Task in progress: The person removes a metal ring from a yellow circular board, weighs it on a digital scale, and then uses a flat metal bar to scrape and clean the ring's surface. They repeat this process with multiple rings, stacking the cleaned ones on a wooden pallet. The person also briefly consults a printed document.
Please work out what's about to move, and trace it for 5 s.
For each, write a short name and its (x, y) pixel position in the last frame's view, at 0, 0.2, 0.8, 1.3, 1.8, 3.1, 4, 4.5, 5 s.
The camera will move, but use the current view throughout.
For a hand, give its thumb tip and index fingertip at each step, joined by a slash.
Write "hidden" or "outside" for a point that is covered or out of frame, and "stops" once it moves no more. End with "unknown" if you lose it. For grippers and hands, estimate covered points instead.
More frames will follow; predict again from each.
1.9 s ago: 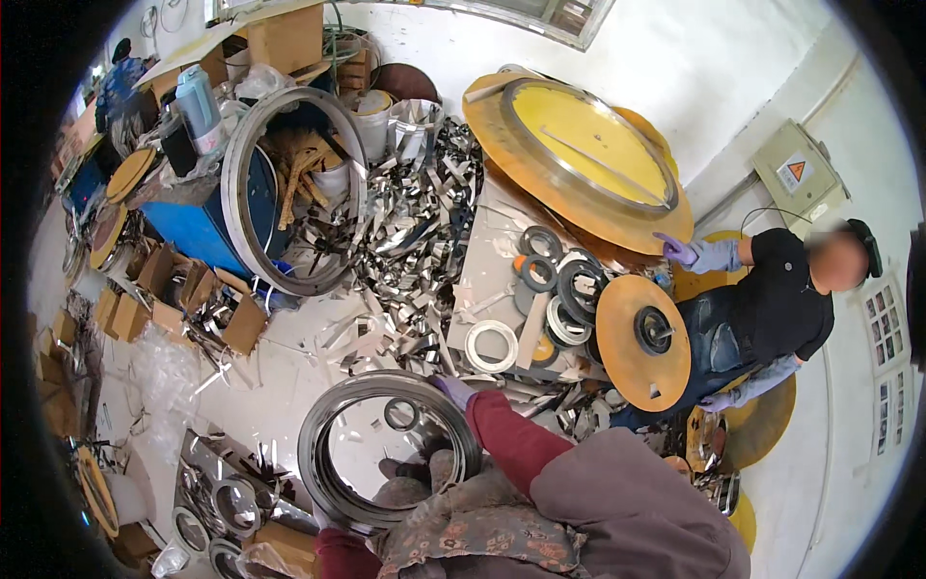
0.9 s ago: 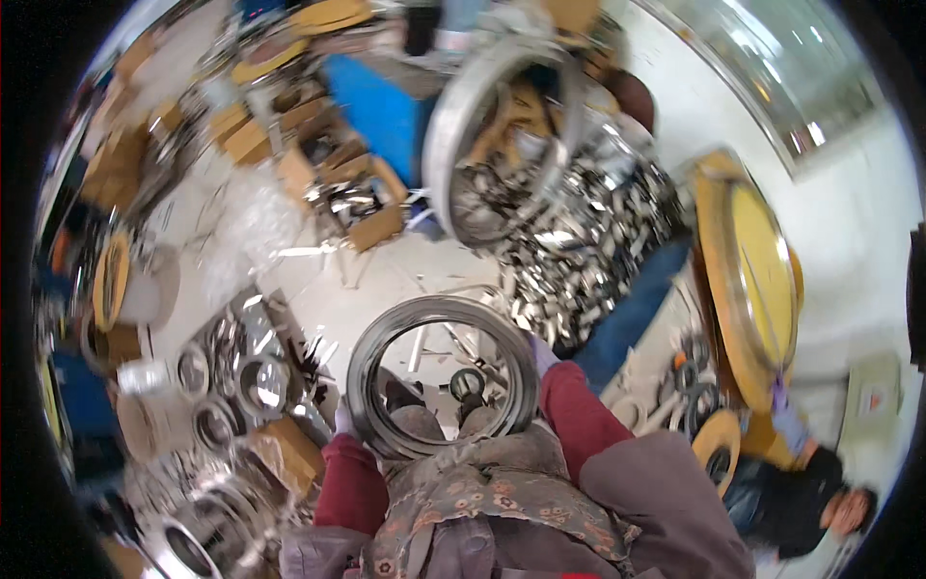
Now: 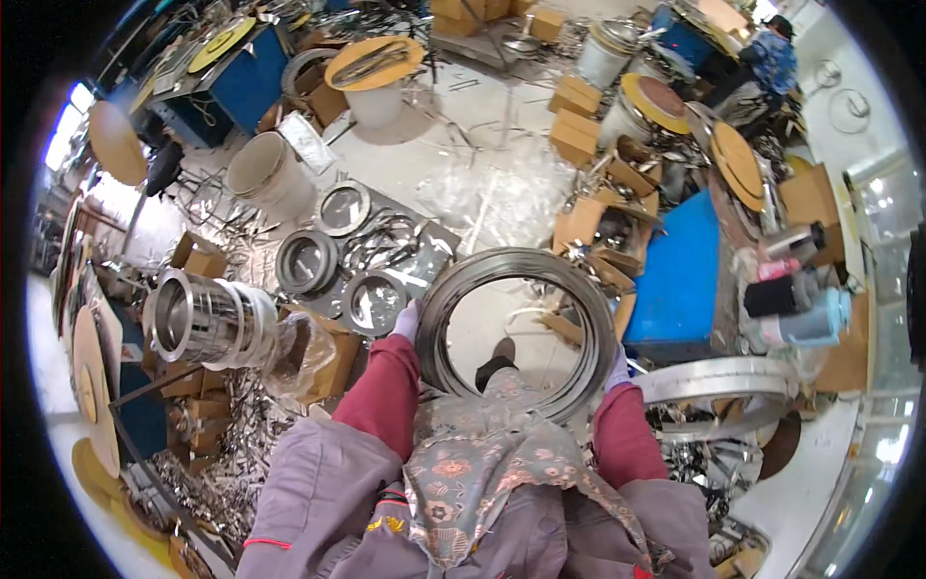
large coiled metal ring: (517, 336) (517, 314) (493, 250) (549, 181) (560, 141) (565, 54) (576, 26) (611, 39) (607, 37)
left hand: (415, 306)/(420, 305) (414, 303)/(419, 305) (389, 257)/(405, 260) (474, 160)/(471, 168) (497, 111)/(498, 124) (508, 39)/(514, 45) (529, 10)/(533, 15) (583, 15)/(584, 22) (587, 26)/(585, 31)
right hand: (612, 335)/(594, 328) (606, 299)/(589, 297) (576, 235)/(568, 234) (622, 189)/(609, 184) (626, 156)/(614, 151) (615, 63)/(608, 58) (621, 36)/(614, 36) (648, 64)/(642, 62) (638, 46)/(634, 47)

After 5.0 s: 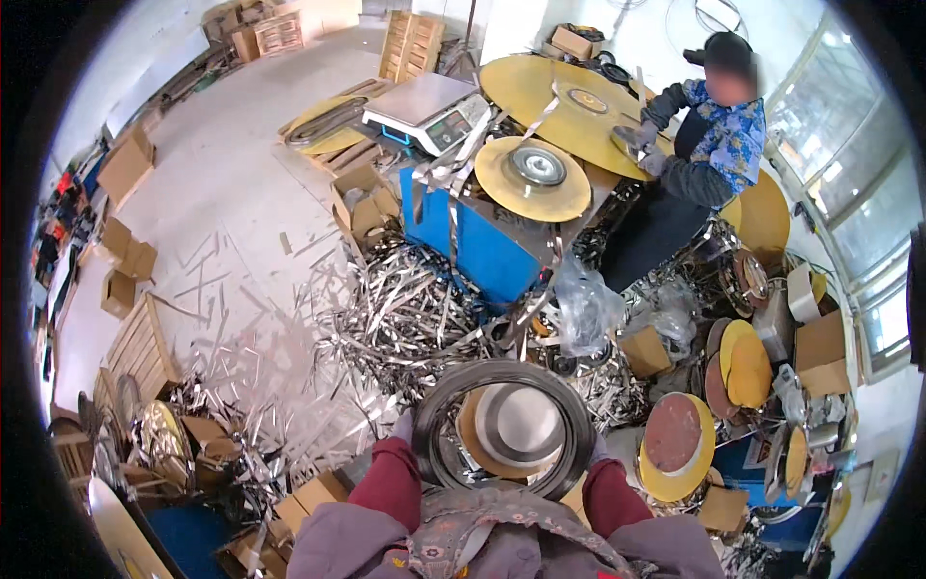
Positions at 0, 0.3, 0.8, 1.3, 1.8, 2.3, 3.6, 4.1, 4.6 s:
large coiled metal ring: (502, 431) (469, 427) (435, 389) (345, 350) (247, 333) (190, 299) (139, 268) stops
left hand: (409, 408)/(415, 413) (379, 404)/(389, 411) (352, 391)/(350, 393) (277, 396)/(287, 399) (226, 400)/(232, 402) (172, 366)/(182, 368) (127, 321)/(130, 315) (123, 309)/(128, 307) (124, 305)/(126, 298)
right hand: (593, 423)/(577, 421) (564, 413)/(548, 411) (527, 365)/(512, 365) (400, 287)/(388, 295) (265, 255)/(259, 265) (202, 236)/(199, 247) (143, 236)/(145, 242) stops

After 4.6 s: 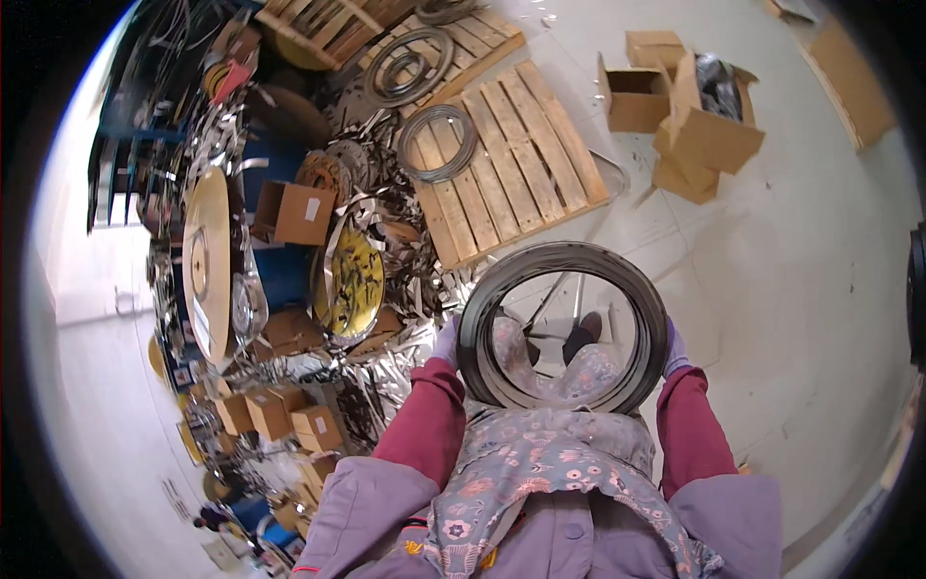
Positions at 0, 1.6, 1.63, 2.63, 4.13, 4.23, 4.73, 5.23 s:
large coiled metal ring: (561, 329) (469, 176) (472, 177) (485, 225) (471, 230) (474, 225) (464, 223) (464, 223)
smaller coiled metal ring: hidden hidden hidden (493, 218) (478, 226) (481, 222) (475, 219) (414, 188)
left hand: (456, 312)/(472, 314) (453, 264)/(456, 252) (459, 262)/(461, 250) (521, 278)/(519, 280) (513, 269)/(514, 270) (517, 259)/(515, 266) (498, 286)/(501, 285) (508, 266)/(504, 271)
right hand: (661, 316)/(649, 310) (491, 104)/(488, 109) (491, 104)/(487, 109) (444, 186)/(445, 191) (509, 229)/(488, 232) (520, 234)/(501, 236) (516, 221)/(506, 226) (391, 167)/(391, 171)

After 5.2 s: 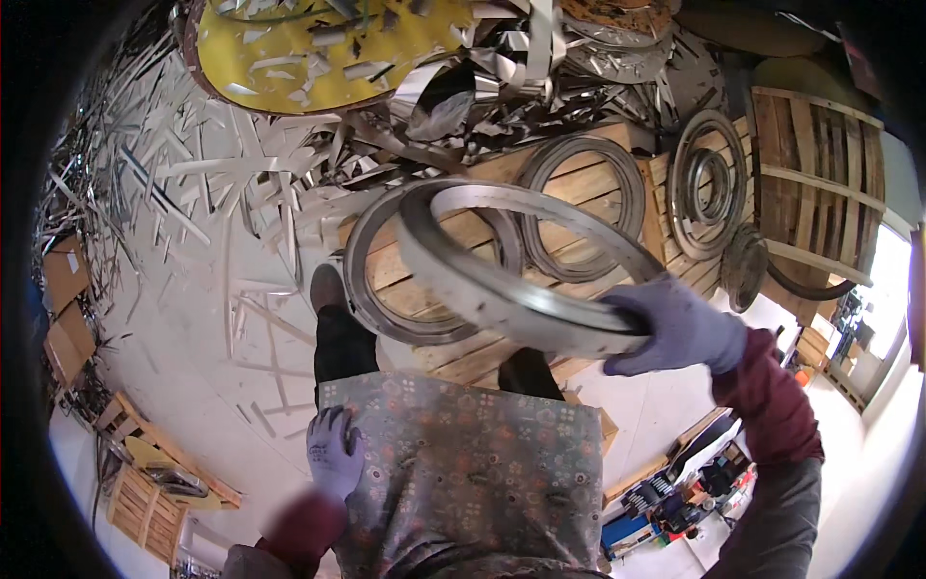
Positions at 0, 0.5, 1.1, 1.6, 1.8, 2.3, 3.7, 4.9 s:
smaller coiled metal ring: (532, 268) (646, 191) (592, 212) (600, 204) (600, 204) (600, 204) hidden hidden
left hand: (356, 432)/(346, 412) (356, 433)/(346, 416) (361, 430)/(350, 411) (355, 431)/(351, 402) (305, 450)/(291, 411) (59, 388)/(59, 365) unknown
right hand: (612, 371)/(603, 315) (635, 256)/(650, 236) (549, 261)/(559, 243) (555, 362)/(545, 350) (487, 401)/(466, 391) unknown

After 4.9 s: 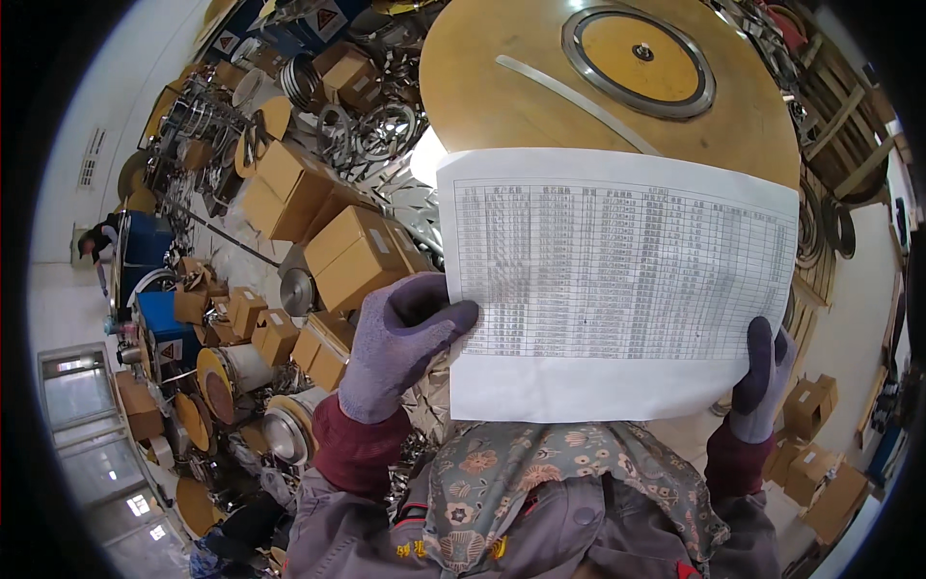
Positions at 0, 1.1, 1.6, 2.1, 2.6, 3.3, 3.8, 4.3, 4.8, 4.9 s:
printed paper sheet: (615, 285) (553, 290) (550, 282) (561, 280) (558, 278) (546, 286) (538, 296) (543, 301) (543, 294) (542, 293)
left hand: (472, 311)/(472, 292) (391, 336)/(390, 303) (384, 331)/(383, 296) (388, 328)/(389, 296) (389, 327)/(389, 294) (377, 337)/(375, 305) (374, 346)/(371, 311) (384, 352)/(379, 314) stops
right hand: (759, 318)/(740, 313) (739, 322)/(722, 308) (739, 315)/(721, 299) (742, 313)/(728, 299) (739, 309)/(723, 289) (739, 307)/(723, 287) (736, 314)/(719, 293) stops

